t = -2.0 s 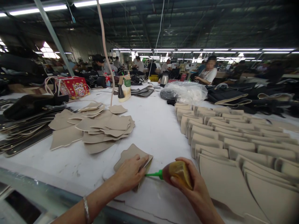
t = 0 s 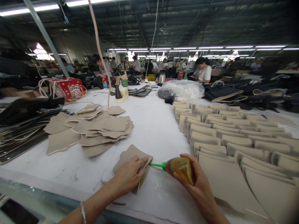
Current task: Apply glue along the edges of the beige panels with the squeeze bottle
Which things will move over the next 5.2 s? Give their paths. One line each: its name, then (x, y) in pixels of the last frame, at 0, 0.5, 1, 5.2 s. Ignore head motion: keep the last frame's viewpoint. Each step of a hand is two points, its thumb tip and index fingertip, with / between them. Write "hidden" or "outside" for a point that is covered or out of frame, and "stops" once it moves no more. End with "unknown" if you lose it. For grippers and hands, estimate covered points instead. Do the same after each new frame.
beige panel: (133, 163) (133, 162) (133, 163) (162, 107)
beige panel: (115, 110) (115, 110) (115, 110) (131, 102)
left hand: (144, 167)/(149, 158) (144, 167)/(149, 158) (144, 166)/(149, 158) (131, 110)/(130, 109)

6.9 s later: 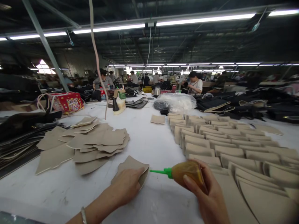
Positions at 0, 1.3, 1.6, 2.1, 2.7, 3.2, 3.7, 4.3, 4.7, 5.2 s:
glue squeeze bottle with green nozzle: (186, 174) (169, 172) (170, 173) (173, 169) (179, 172) (173, 176) (170, 185) (166, 191) (167, 190) (170, 185)
left hand: (134, 182)/(145, 171) (139, 179)/(143, 173) (140, 180)/(143, 174) (140, 179)/(143, 171) (139, 178)/(145, 170) (140, 179)/(145, 171) stops
right hand: (187, 174)/(191, 163) (163, 174)/(170, 160) (164, 174)/(170, 161) (167, 172)/(173, 160) (178, 167)/(176, 163) (170, 176)/(176, 166) (168, 181)/(172, 172) (165, 187)/(168, 176) (164, 189)/(168, 176) (165, 187)/(169, 174)

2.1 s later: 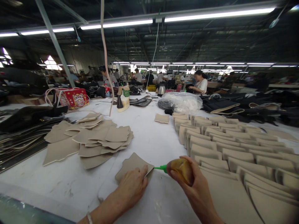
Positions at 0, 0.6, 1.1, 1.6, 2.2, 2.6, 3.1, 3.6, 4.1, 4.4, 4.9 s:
glue squeeze bottle with green nozzle: (179, 170) (186, 173) (180, 177) (176, 185) (172, 192) (173, 191) (176, 186) (172, 191) (179, 178) (181, 174) (180, 177)
right hand: (173, 172)/(180, 161) (186, 168)/(182, 164) (177, 176)/(182, 167) (175, 182)/(178, 173) (171, 187)/(174, 177) (171, 190)/(174, 177) (172, 188)/(176, 175) (171, 190)/(174, 177) (174, 179)/(180, 167) (176, 175)/(182, 163) (176, 177)/(182, 165)

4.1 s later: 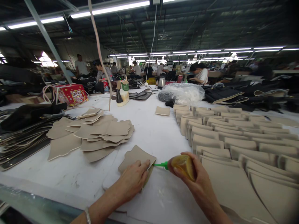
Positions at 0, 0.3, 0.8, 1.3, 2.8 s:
beige panel: (137, 162) (137, 161) (137, 162) (137, 161) (153, 122)
left hand: (147, 170)/(151, 162) (146, 169)/(151, 162) (146, 169)/(151, 163) (146, 168)/(151, 163) (147, 118)/(145, 121)

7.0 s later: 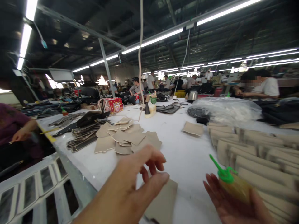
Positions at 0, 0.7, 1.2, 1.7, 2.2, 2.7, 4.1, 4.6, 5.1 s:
glue squeeze bottle with green nozzle: hidden (234, 189) (228, 190) (228, 189) (214, 192) (193, 188) (197, 187) (193, 193) (193, 198)
beige panel: (164, 200) (158, 187) (154, 186) (151, 179) (149, 177) stops
left hand: (150, 190)/(155, 173) (158, 201)/(165, 197) (166, 199)/(163, 187) (158, 191)/(162, 187) (159, 182)/(167, 178) (159, 182)/(168, 179) (160, 185)/(167, 182) (159, 185)/(167, 182) (160, 185)/(166, 179)

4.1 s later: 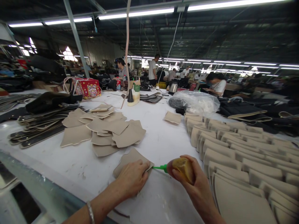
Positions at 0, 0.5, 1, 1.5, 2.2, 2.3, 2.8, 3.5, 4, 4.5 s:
glue squeeze bottle with green nozzle: (180, 169) (177, 175) (177, 179) (175, 185) (175, 191) (177, 188) (179, 183) (176, 181) (181, 170) (180, 176)
right hand: (175, 170)/(181, 160) (174, 172)/(178, 163) (172, 180)/(177, 168) (171, 185)/(175, 171) (171, 193)/(175, 175) (172, 192)/(177, 175) (176, 185)/(181, 171) (172, 181)/(177, 168) (176, 172)/(183, 161) (177, 175)/(181, 164)

